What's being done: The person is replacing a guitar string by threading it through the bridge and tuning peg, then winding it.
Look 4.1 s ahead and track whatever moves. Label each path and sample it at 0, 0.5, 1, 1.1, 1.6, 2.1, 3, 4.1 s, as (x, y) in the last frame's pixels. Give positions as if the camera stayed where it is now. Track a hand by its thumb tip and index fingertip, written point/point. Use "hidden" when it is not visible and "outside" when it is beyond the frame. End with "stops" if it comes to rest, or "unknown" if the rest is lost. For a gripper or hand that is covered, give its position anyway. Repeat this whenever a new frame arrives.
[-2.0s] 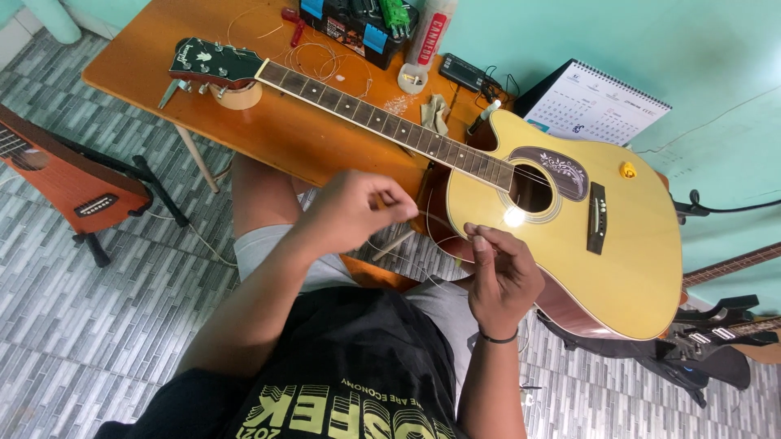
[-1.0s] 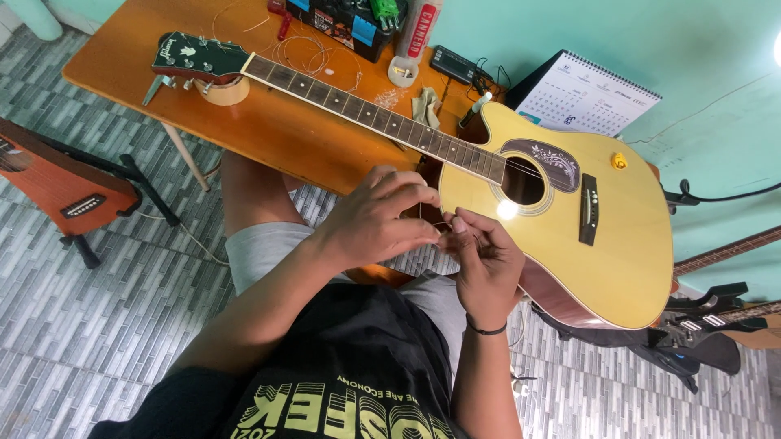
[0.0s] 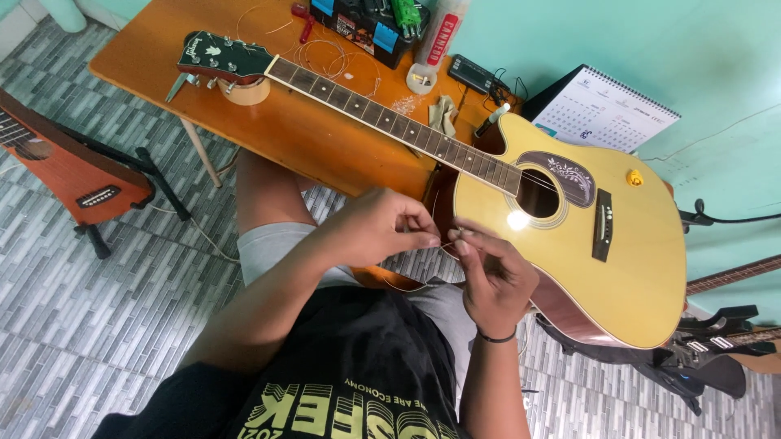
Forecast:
guitar string with green tag: (437, 248) (454, 245) (451, 264) (451, 261) (463, 250) (419, 216) (445, 268) (477, 240)
left hand: (433, 240)/(431, 237) (451, 254)/(454, 234) (451, 257)/(462, 264) (454, 259)/(464, 265) (470, 263)/(460, 261) (404, 170)/(395, 153) (445, 250)/(429, 235) (448, 301)/(423, 305)
right hand: (455, 240)/(460, 231) (467, 235)/(472, 225) (473, 256)/(467, 247) (475, 253)/(466, 245) (470, 240)/(470, 234) (456, 239)/(456, 233) (467, 259)/(475, 252) (506, 224)/(512, 220)

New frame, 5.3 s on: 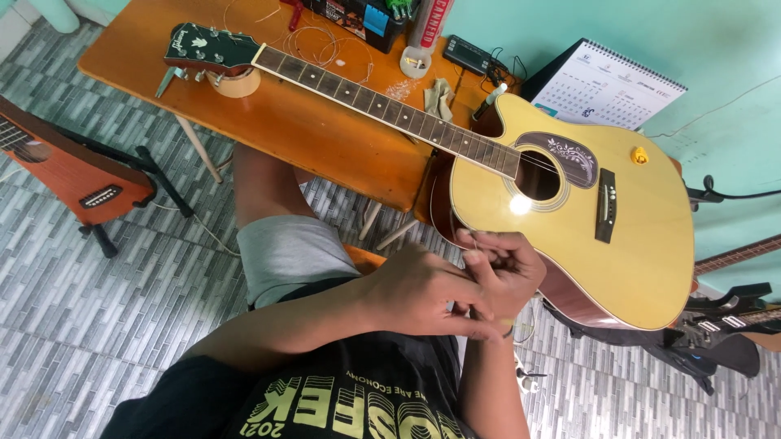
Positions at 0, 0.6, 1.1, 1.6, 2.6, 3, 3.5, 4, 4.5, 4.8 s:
guitar string with green tag: (476, 250) (465, 239) (466, 249) (460, 249) (435, 247) (433, 237) (430, 235) (439, 227) (442, 227) (445, 230)
left hand: (498, 327)/(470, 314) (453, 237)/(480, 211) (451, 258)/(457, 248) (450, 247)/(443, 239) (434, 218)/(429, 225) (430, 207)/(427, 217) (431, 198)/(428, 209) (428, 196)/(426, 206) stops
right hand: (465, 242)/(477, 235) (488, 254)/(487, 248) (478, 254)/(489, 248) (456, 244)/(487, 223) (472, 255)/(472, 222) (446, 252)/(460, 226) (438, 241)/(454, 210) (455, 240)/(454, 201) (459, 240)/(460, 202) (448, 233)/(461, 207)

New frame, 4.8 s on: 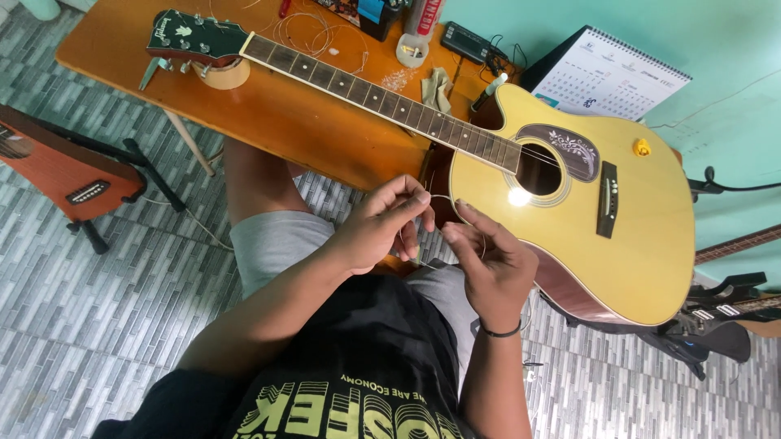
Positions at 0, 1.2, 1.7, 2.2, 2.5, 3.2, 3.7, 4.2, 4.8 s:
guitar string with green tag: (447, 229) (435, 206) (465, 213) (460, 226) (458, 220) (457, 220) (456, 209) (463, 211) (456, 210)
left hand: (426, 194)/(426, 206) (404, 184)/(410, 194) (431, 206)/(433, 217) (426, 201)/(427, 218) (424, 195)/(426, 213) (420, 188)/(425, 203) (412, 175)/(417, 188) (418, 178)/(421, 192) (428, 190)/(423, 202)
right hand: (449, 232)/(463, 205) (484, 228)/(483, 227) (488, 237)/(504, 228) (490, 268)/(484, 249) (451, 263)/(468, 243) (487, 244)/(502, 227) (478, 241)/(491, 244) (476, 243)/(494, 247) (465, 250)/(470, 243)

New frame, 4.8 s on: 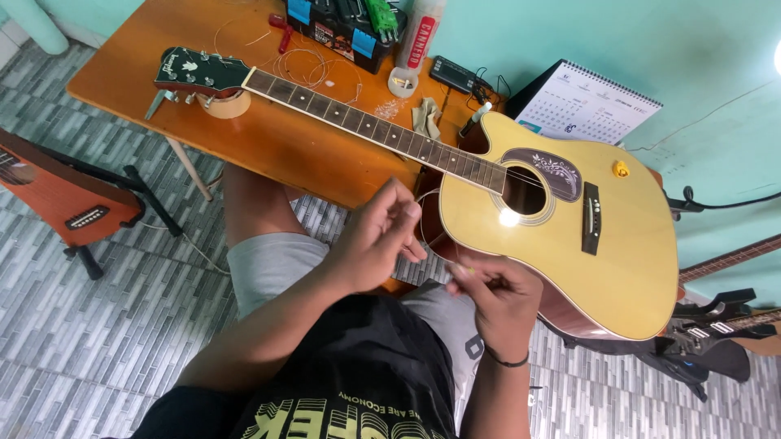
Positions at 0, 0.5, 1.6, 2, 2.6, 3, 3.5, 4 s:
guitar string with green tag: (444, 229) (434, 217) (448, 225) (435, 226) (408, 176) (351, 62) (338, 74) (338, 74)
left hand: (417, 211)/(413, 223) (388, 194)/(396, 205) (408, 207)/(413, 221) (403, 212)/(407, 222) (356, 144)/(365, 145) (294, 151)/(304, 196) (183, 122)/(226, 141) (231, 43)/(215, 66)
right hand: (454, 268)/(459, 262) (475, 254)/(496, 244) (470, 254)/(458, 246) (458, 259)/(474, 214) (433, 158)/(427, 160) (376, 39)/(372, 51) (354, 96)/(356, 89) (373, 133)/(378, 112)

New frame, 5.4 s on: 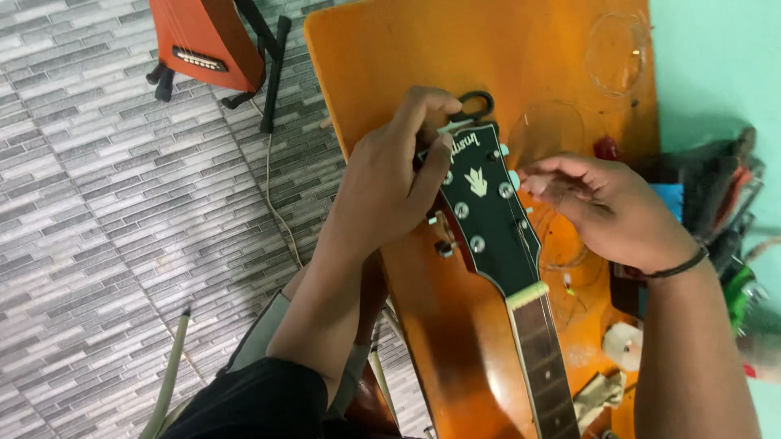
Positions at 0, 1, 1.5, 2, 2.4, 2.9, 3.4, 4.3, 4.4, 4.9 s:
chrome tuning peg: (515, 180) (522, 179) (528, 181) (528, 173) (531, 173) (544, 176) (543, 177) (546, 182) stops
left hand: (443, 137)/(453, 114) (453, 131)/(433, 97) (456, 132)/(430, 96) (458, 129)/(432, 93) (467, 136)/(434, 93) (471, 141)/(442, 100) (460, 143)/(442, 106) (469, 159)/(445, 114) (468, 157)/(441, 116) (464, 163)/(436, 106)
right hand: (536, 188)/(519, 182) (533, 200)/(520, 180) (535, 188)/(537, 186) (522, 169)/(513, 199) (534, 172)/(534, 184) (533, 165)/(552, 192) (528, 157)/(538, 188) (541, 159)/(528, 187) (534, 152)/(533, 182) (543, 181)/(515, 166)

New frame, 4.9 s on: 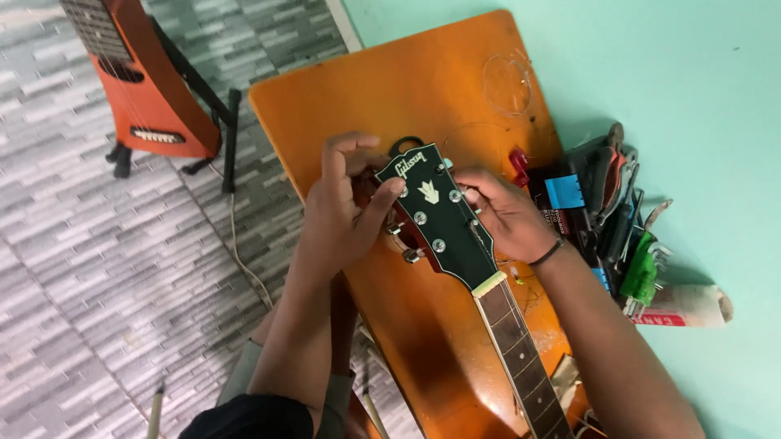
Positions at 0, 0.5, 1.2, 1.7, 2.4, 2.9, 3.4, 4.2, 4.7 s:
left hand: (398, 182)/(370, 142) (405, 178)/(373, 137) (402, 180)/(372, 139) (406, 184)/(374, 140) (411, 187)/(381, 146) (414, 190)/(380, 146) (408, 190)/(371, 145) (403, 183)/(367, 143) (407, 183)/(371, 149)
right hand: (471, 191)/(447, 182) (462, 178)/(471, 196) (475, 191)/(459, 198) (467, 175)/(454, 188) (474, 176)/(467, 195) (480, 191)/(464, 172) (474, 188)/(462, 177) (480, 177)/(462, 170) (478, 194)/(460, 180)

